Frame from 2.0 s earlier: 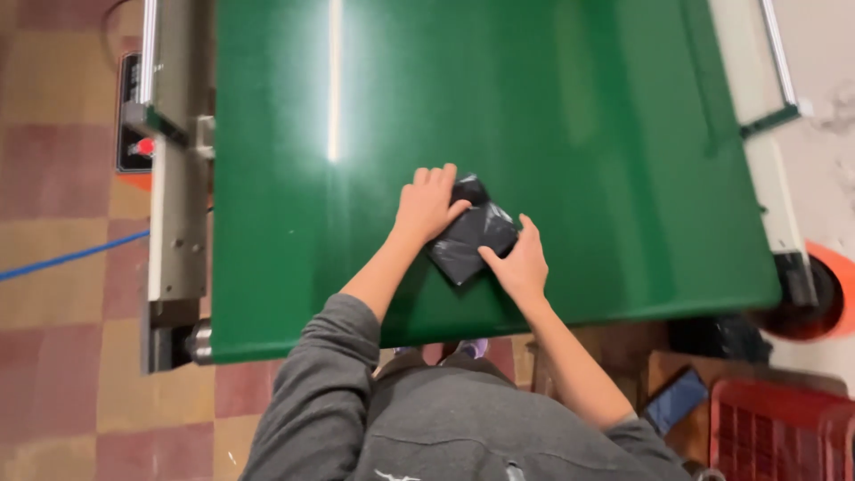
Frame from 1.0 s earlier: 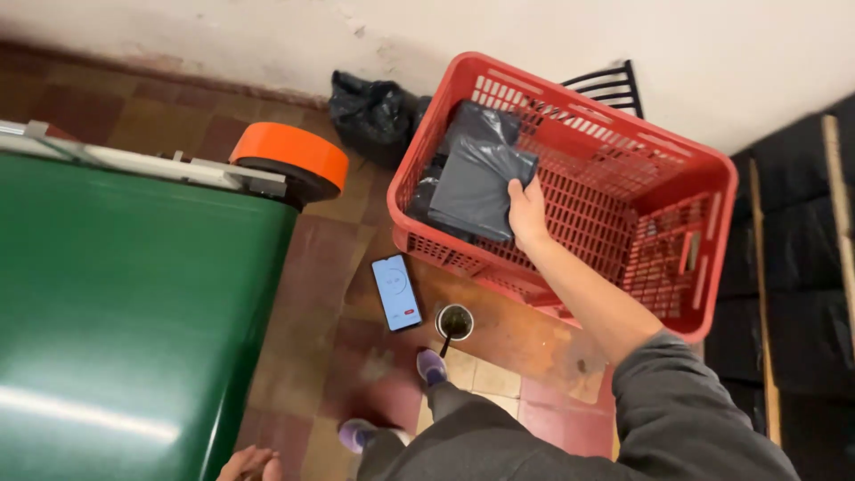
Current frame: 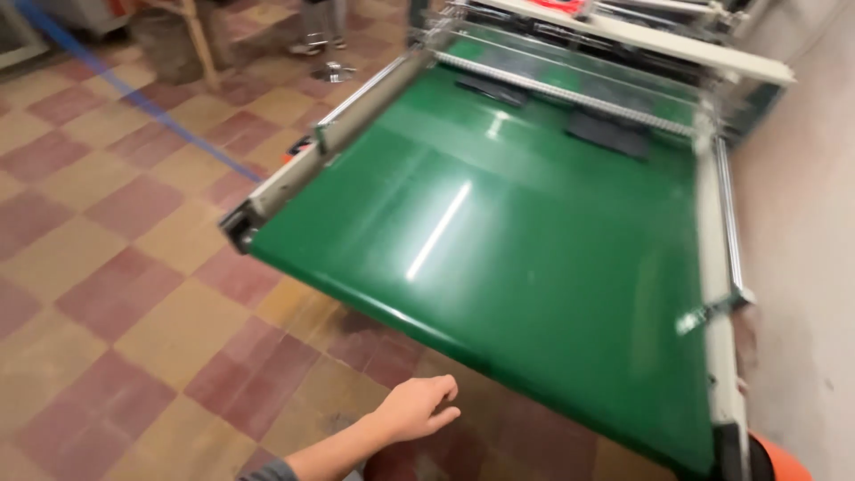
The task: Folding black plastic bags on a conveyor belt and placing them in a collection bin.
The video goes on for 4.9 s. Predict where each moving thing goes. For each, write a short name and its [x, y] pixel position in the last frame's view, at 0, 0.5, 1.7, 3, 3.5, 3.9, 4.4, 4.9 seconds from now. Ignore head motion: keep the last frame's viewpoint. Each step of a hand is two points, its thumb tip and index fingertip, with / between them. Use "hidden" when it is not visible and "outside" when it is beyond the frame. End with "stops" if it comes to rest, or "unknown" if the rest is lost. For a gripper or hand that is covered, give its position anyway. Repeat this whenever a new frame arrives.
glossy black plastic bag: [492, 88] [492, 88] [394, 210] [444, 226] [444, 220] [435, 223] [429, 223] [444, 265]
left hand: [456, 412]/[445, 400] [385, 327]/[375, 342] [342, 325]/[357, 287] [422, 183]/[419, 182] [441, 219]/[439, 216] [385, 204]/[397, 216] [374, 269]/[374, 264] [435, 256]/[423, 251]

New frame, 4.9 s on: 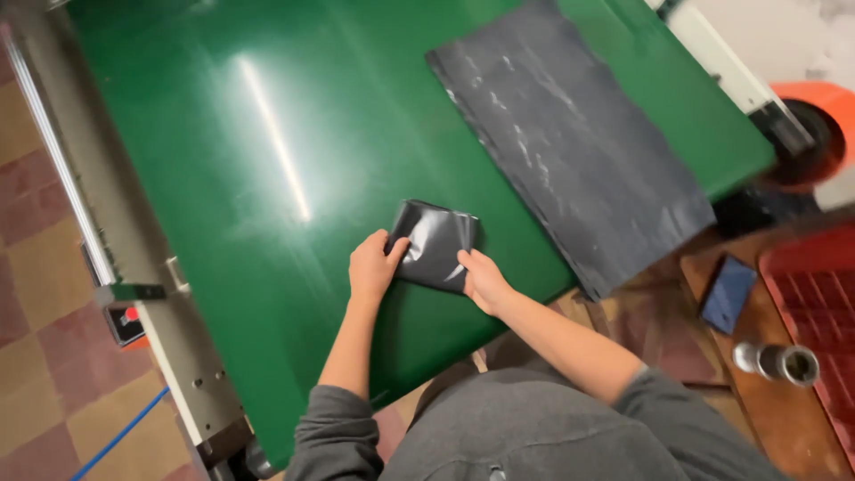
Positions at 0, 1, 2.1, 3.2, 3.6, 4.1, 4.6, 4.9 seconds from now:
dark gray plastic bag: [568, 144] [526, 133] [522, 172] [569, 153] [590, 150] [551, 176] [452, 215] [450, 205]
left hand: [403, 238]/[386, 246] [563, 187]/[556, 187] [417, 156]/[461, 144] [539, 126]/[541, 156] [579, 128]/[558, 122] [516, 200]/[509, 185] [419, 205]/[395, 189] [433, 212]/[402, 187]
right hand: [458, 250]/[445, 246] [692, 151]/[685, 138] [594, 107]/[590, 97] [602, 186]/[587, 179] [616, 167]/[613, 166] [573, 198]/[567, 165] [470, 229]/[485, 185] [441, 271]/[442, 220]

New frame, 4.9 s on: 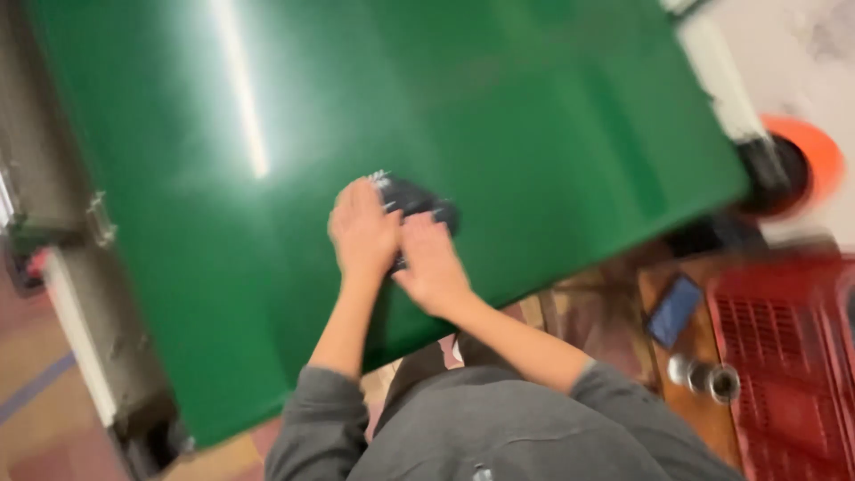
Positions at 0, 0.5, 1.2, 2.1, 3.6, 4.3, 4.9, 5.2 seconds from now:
dark gray plastic bag: [414, 207] [515, 252] outside outside hidden hidden hidden hidden
glossy black plastic bag: hidden hidden hidden hidden [291, 272] [330, 245] [336, 254] [334, 273]
left hand: [394, 212]/[365, 180] [471, 239]/[468, 216] [605, 331]/[601, 301] [546, 352]/[543, 382] [311, 427]/[311, 407] [229, 203]/[217, 204] [276, 231]/[294, 229] [211, 269]/[279, 253]
right hand: [394, 275]/[403, 222] [528, 289]/[576, 224] outside [848, 322]/[849, 334] [412, 360]/[397, 357] [357, 170]/[361, 156] [349, 182]/[340, 161] [399, 279]/[389, 272]

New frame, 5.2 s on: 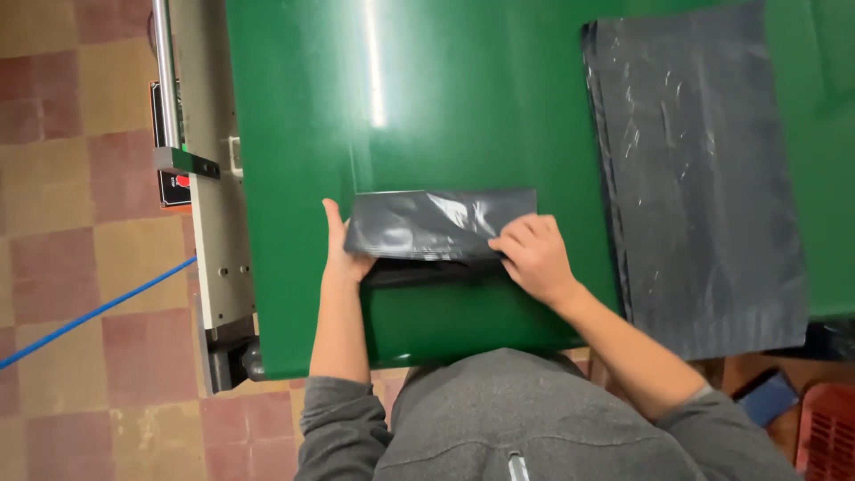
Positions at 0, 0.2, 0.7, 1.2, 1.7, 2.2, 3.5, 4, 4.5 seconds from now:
glossy black plastic bag: [441, 230] [441, 229] [450, 241] [480, 236] [459, 214] stops
dark gray plastic bag: [695, 180] [695, 180] [695, 180] [695, 180] [679, 157] [656, 113] [631, 136] [645, 155] [668, 167]
left hand: [328, 200]/[386, 197] [360, 228]/[360, 207] [427, 268]/[423, 270] [456, 218]/[428, 213] [642, 320]/[669, 306] [626, 175]/[613, 182] [558, 111]/[550, 108] [643, 197]/[629, 195] [665, 140]/[639, 125]
right hand: [503, 251]/[497, 243] [503, 255]/[496, 246] [441, 299]/[431, 287] [501, 260]/[494, 258] [707, 342]/[732, 278] [818, 176]/[813, 149] [716, 157]/[711, 144] [635, 225]/[625, 199] [692, 190]/[685, 184]

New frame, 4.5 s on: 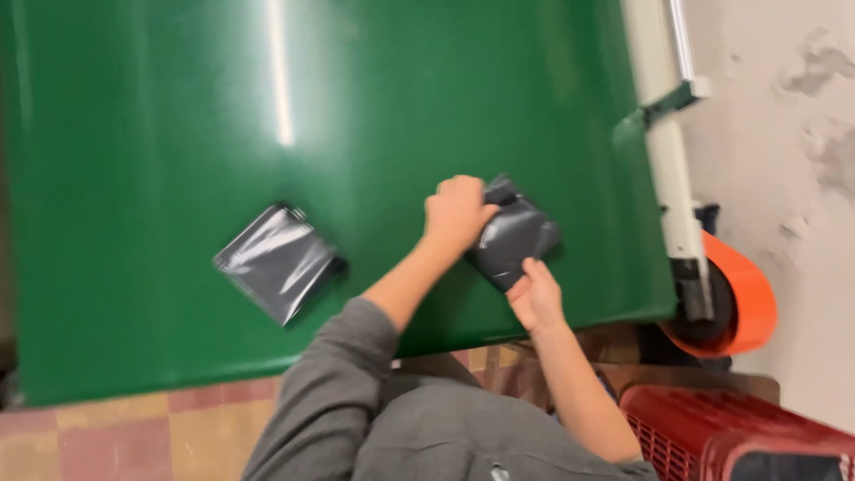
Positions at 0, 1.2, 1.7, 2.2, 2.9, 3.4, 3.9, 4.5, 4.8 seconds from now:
dark gray plastic bag: [513, 234] [341, 271] [677, 400] outside outside hidden hidden hidden hidden
glossy black plastic bag: hidden hidden hidden hidden hidden outside outside outside [227, 189]
left hand: [496, 211]/[475, 194] [342, 240]/[337, 223] [595, 399]/[615, 383] [487, 318]/[479, 303] [457, 347]/[443, 359] [282, 375]/[264, 395] [190, 401]/[172, 413] [252, 407]/[224, 358] [274, 370]/[245, 328]
right hand: [528, 259]/[522, 253] [367, 282]/[404, 223] [742, 479]/[748, 474] outside outside [365, 382]/[367, 353] [324, 325]/[329, 305] [349, 281]/[360, 264] [314, 294]/[323, 289]

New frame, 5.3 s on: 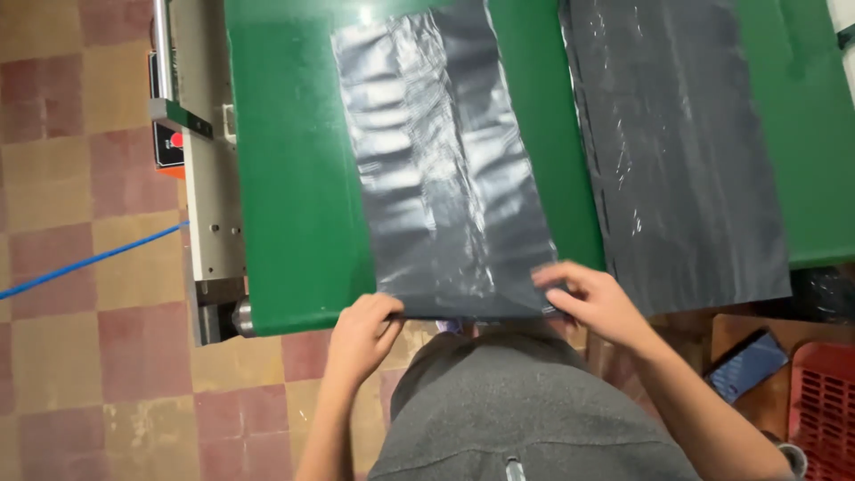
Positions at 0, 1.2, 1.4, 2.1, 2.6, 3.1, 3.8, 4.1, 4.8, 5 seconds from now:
glossy black plastic bag: [448, 167] [444, 136] [450, 136] [444, 155] [478, 181] [507, 176] [500, 143] stops
dark gray plastic bag: [675, 150] [675, 150] [675, 150] [675, 150] [675, 150] [675, 150] [603, 138] [586, 124] [568, 136] [564, 151]
left hand: [398, 312]/[396, 300] [400, 103]/[407, 111] [358, 111]/[403, 114] [403, 213]/[399, 190] [454, 186]/[454, 198] [492, 175]/[470, 155] [669, 231]/[676, 221] [573, 39]/[574, 34] [545, 68]/[570, 81] [495, 92]/[541, 96]
right hand: [550, 289]/[542, 274] [479, 65]/[473, 52] [486, 79]/[480, 62] [517, 178]/[512, 170] [474, 234]/[469, 227] [546, 223]/[535, 216] [805, 253]/[792, 224] [741, 22]/[750, 5] [674, 26]/[676, 6] [709, 97]/[713, 84]

